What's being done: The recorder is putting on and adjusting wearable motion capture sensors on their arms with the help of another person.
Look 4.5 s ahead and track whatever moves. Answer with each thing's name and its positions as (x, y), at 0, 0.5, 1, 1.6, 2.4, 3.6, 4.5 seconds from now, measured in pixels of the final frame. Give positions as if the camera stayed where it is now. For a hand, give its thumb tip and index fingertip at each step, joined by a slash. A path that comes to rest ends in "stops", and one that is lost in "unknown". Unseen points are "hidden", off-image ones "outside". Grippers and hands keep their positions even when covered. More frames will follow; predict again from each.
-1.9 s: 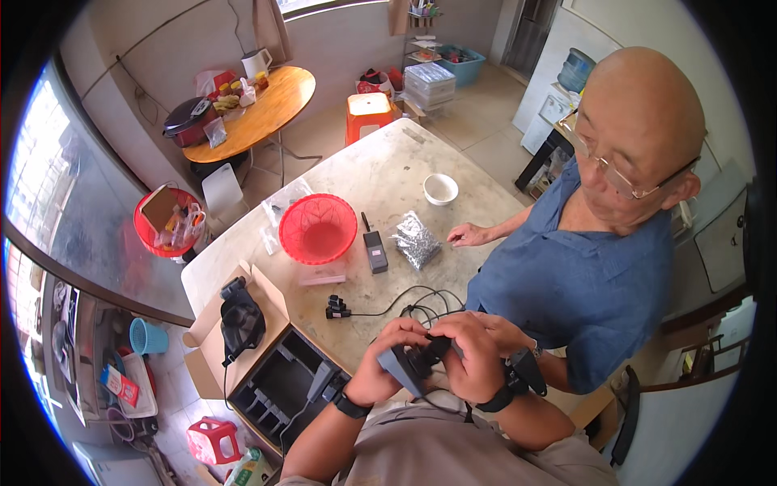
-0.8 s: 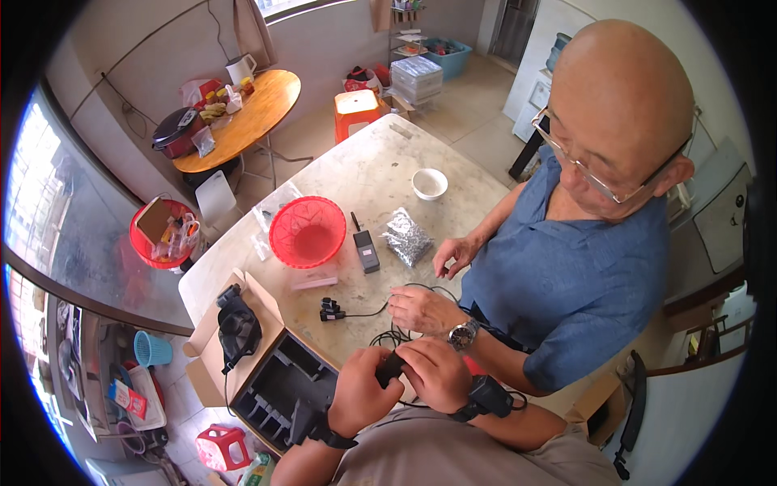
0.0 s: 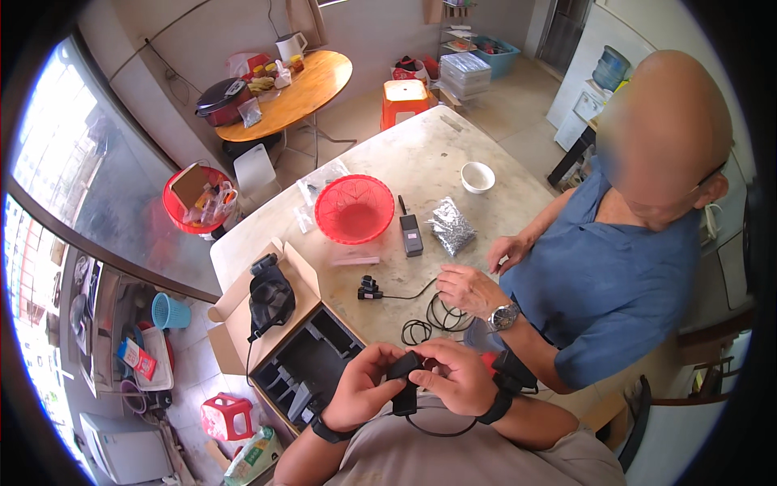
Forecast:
black wrist sensor with strap: (404, 377) (389, 388) (390, 389) (390, 392) (402, 386) (407, 377) (416, 301)
left hand: (403, 381)/(405, 358) (394, 386)/(387, 366) (380, 384)/(378, 374) (369, 389)/(369, 385) (391, 403)/(400, 395) (401, 374)/(410, 375) (406, 279)/(414, 286)
right hand: (412, 379)/(413, 355) (405, 379)/(399, 367) (401, 373)/(388, 361) (395, 380)/(381, 365) (414, 360)/(404, 354) (424, 359)/(408, 342) (495, 333)/(513, 306)

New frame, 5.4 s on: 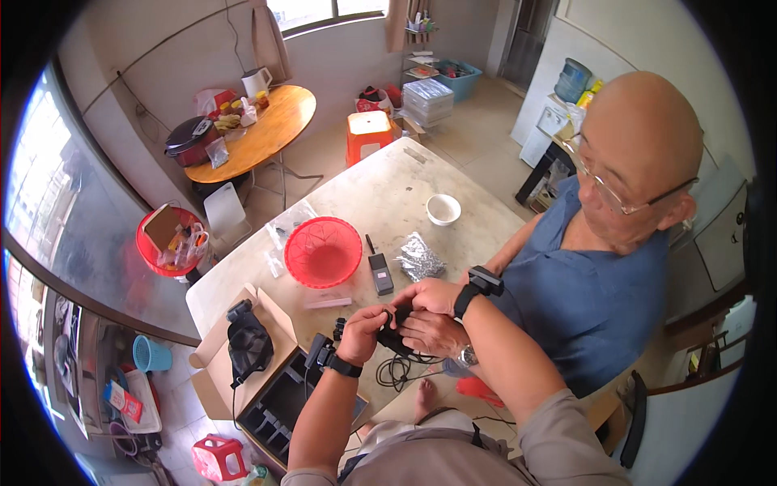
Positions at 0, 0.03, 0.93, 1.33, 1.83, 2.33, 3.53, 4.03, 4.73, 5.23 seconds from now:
black wrist sensor with strap: (395, 330) (392, 331) (410, 306) (421, 309) (432, 310) (433, 305) (431, 305) (439, 320) (455, 338) (462, 347)
left hand: (382, 313)/(389, 323) (381, 313)/(388, 323) (385, 310)/(394, 316) (404, 327)/(410, 332) (420, 326)/(427, 332) (420, 320)/(426, 326) (417, 316)/(424, 322) (430, 342)/(434, 344) (448, 361)/(451, 362) (449, 363)/(457, 365)
right hand: (410, 308)/(391, 305) (410, 308)/(391, 306) (425, 270)/(429, 280) (432, 271)/(432, 282) (429, 252)/(441, 277) (432, 243)/(447, 271) (440, 246)/(446, 268) (443, 272)/(450, 291) (444, 294)/(462, 311) (461, 299)/(464, 321)

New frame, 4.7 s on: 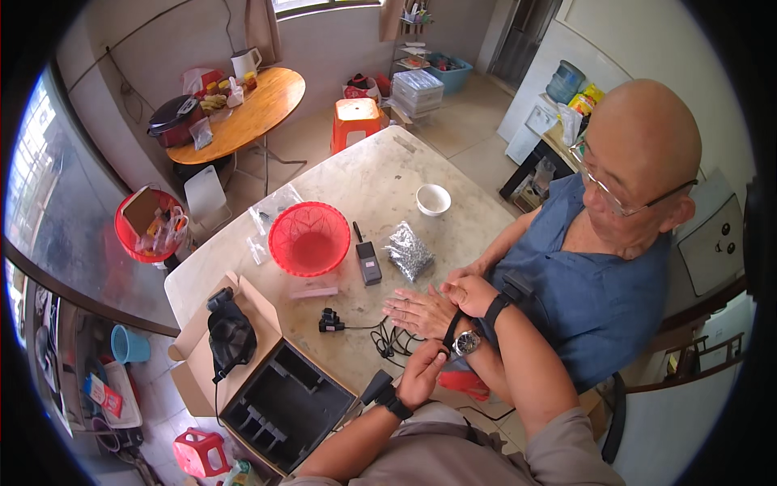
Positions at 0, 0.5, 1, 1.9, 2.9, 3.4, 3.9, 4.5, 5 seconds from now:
black wrist sensor with strap: (450, 332) (458, 342) (439, 335) (436, 346) (438, 333) (428, 341) (413, 347) (417, 336) (416, 329)
left hand: (444, 355)/(446, 356) (446, 357)/(453, 360) (424, 336)/(435, 339) (435, 331)/(437, 323) (414, 333)/(423, 314) (429, 342)/(425, 325) (429, 346)/(404, 336) (436, 333)/(402, 328) (440, 324)/(402, 321)
right hand: (441, 287)/(455, 305) (457, 292)/(459, 315) (452, 319)/(449, 313) (444, 325)/(440, 318) (447, 329)/(454, 305) (438, 320)/(451, 302) (434, 320)/(444, 306) (443, 340)/(454, 302) (451, 341)/(460, 300)

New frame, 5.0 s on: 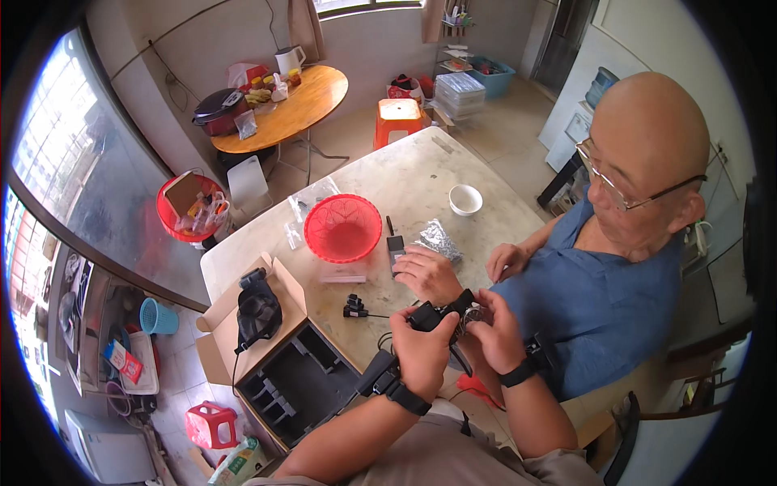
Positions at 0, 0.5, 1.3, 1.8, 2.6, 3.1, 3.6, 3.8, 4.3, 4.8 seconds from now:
black wrist sensor with strap: (430, 317) (432, 316) (453, 301) (461, 293) (470, 289) (469, 283) (460, 295) stops
left hand: (452, 314)/(418, 308) (450, 317)/(441, 311) (475, 312)/(441, 301) (460, 315)/(437, 295) (481, 304)/(451, 276) (460, 309)/(443, 281) (452, 313)/(463, 284) (477, 306)/(470, 298) (475, 311)/(465, 305) (476, 313)/(468, 304)
right hand: (462, 332)/(475, 294) (458, 337)/(474, 321) (454, 321)/(468, 312) (460, 328)/(479, 311) (476, 325)/(492, 305) (497, 312)/(501, 297) (499, 276)/(491, 278) (492, 281)/(487, 282) (494, 289)/(491, 289) (496, 290)/(500, 289)

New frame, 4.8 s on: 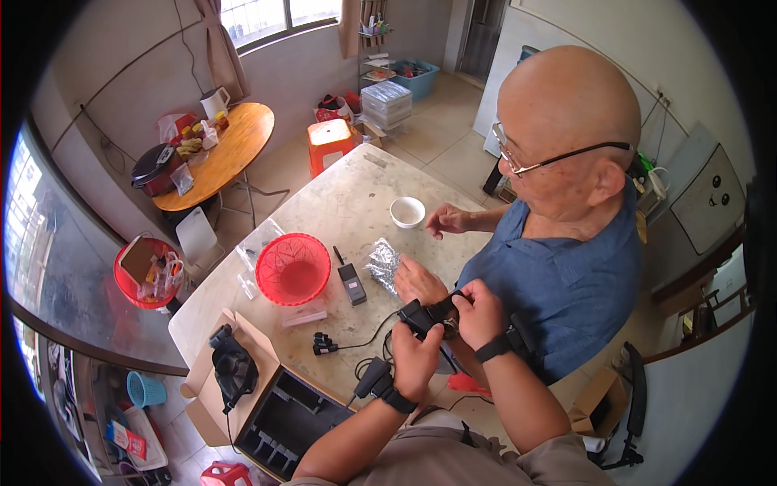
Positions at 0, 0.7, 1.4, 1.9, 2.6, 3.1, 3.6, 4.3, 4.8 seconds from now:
black wrist sensor with strap: (421, 317) (429, 316) (431, 320) (434, 318) (442, 334) (443, 337) (438, 346) (440, 358) (436, 353)
left hand: (439, 327)/(429, 320) (448, 325)/(441, 323) (450, 323)/(447, 324) (453, 323)/(436, 319) (459, 342)/(453, 336) (449, 341)/(440, 327) (434, 345)/(431, 332) (434, 357)/(433, 343) (435, 352)/(430, 339)
right hand: (454, 299)/(459, 297) (462, 310)/(464, 304) (454, 331)/(453, 318) (485, 283)/(487, 282) (479, 302)/(480, 301) (473, 305)/(471, 307) (466, 310)/(462, 312) (464, 321)/(463, 323) (466, 336)/(471, 330)

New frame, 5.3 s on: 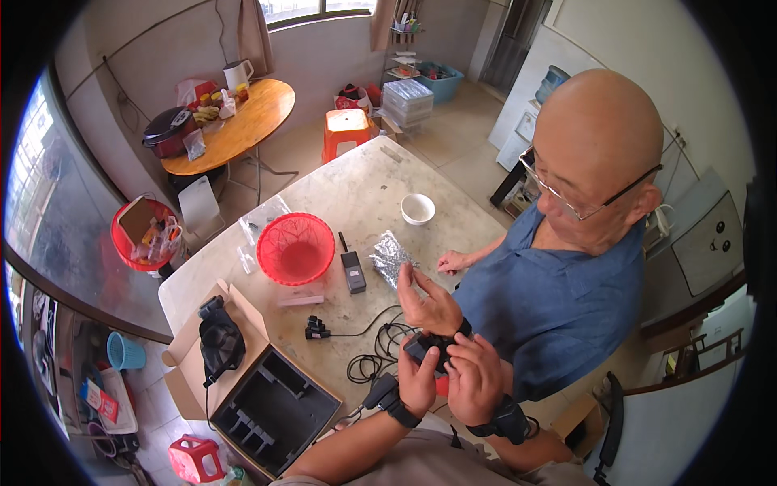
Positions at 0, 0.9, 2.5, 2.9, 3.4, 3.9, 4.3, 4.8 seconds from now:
black wrist sensor with strap: (429, 349) (433, 361) (444, 327) stops
coiled black cable: (375, 357) (375, 357) (375, 357) (375, 357) (375, 357) (375, 357) (388, 398) (396, 431)
left hand: (432, 350)/(426, 334) (433, 366)/(431, 341) (322, 435)/(323, 432) (299, 469)/(301, 467) (272, 467)/(274, 465) (411, 437)/(416, 421) (377, 377)/(371, 370) (382, 396)/(399, 412)
right hand: (449, 365)/(451, 360) (468, 332)/(464, 329) (373, 406)/(372, 396) (330, 342)/(337, 324) (310, 358)/(322, 356) unknown

